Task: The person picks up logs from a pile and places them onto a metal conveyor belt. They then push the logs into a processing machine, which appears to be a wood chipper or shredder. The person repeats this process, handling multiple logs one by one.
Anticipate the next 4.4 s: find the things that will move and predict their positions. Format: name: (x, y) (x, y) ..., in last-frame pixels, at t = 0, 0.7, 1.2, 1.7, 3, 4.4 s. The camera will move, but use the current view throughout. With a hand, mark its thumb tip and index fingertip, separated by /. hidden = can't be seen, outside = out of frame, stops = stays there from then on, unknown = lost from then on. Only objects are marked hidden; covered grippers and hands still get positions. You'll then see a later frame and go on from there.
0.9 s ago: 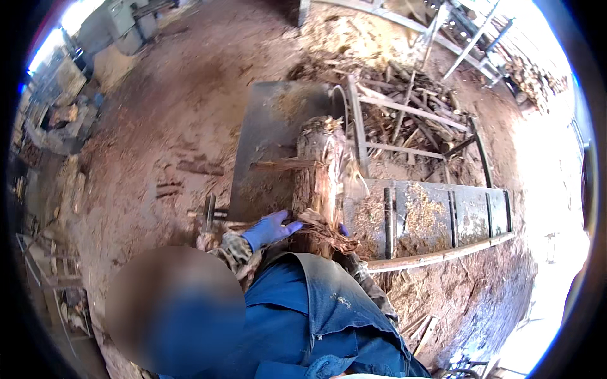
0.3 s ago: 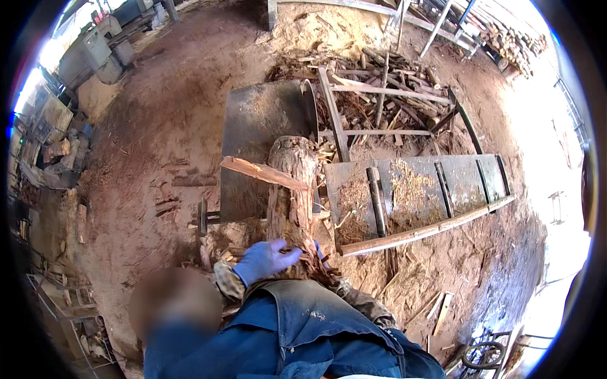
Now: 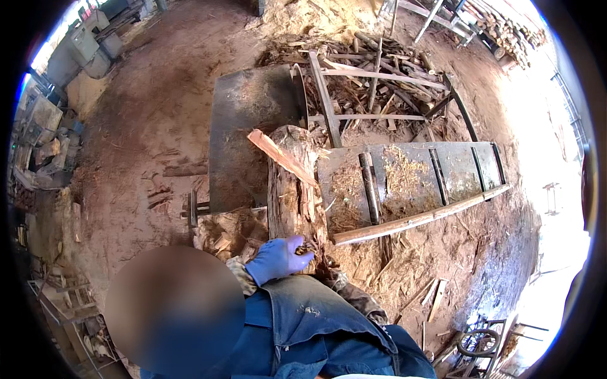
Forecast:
thick log with rough, peeling bark: (296, 194) (295, 187) (294, 185) (296, 177) (282, 215) (296, 194)
left hand: (311, 256)/(294, 251) (298, 244)/(290, 241) (269, 207)/(274, 209) (272, 199)/(280, 204) (245, 198)/(260, 190) unknown
right hand: (324, 249)/(312, 248) (327, 239)/(314, 238) (327, 231)/(316, 230) (332, 228)/(321, 227) (318, 263)/(312, 256) (326, 233)/(302, 236)

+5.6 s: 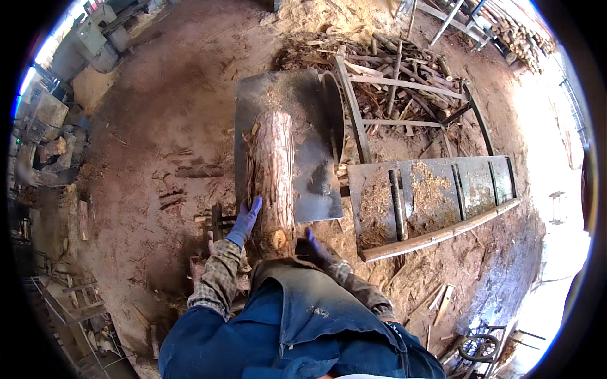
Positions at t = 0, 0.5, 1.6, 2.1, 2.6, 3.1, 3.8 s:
thick log with rough, peeling bark: (271, 180) (292, 193) (321, 168) (284, 164) (282, 169) (258, 165) (274, 164)
left hand: (243, 199)/(252, 194) (278, 212)/(302, 211) (302, 179)/(322, 186) (283, 210)/(263, 208) (285, 211)/(262, 207) (258, 200)/(248, 197) (246, 215)/(243, 187)
right hand: (306, 230)/(294, 241) (333, 220)/(326, 226) (354, 201)/(345, 204) (305, 199)/(313, 185) (302, 191)/(303, 185) (282, 184)/(285, 179) (292, 197)/(293, 194)

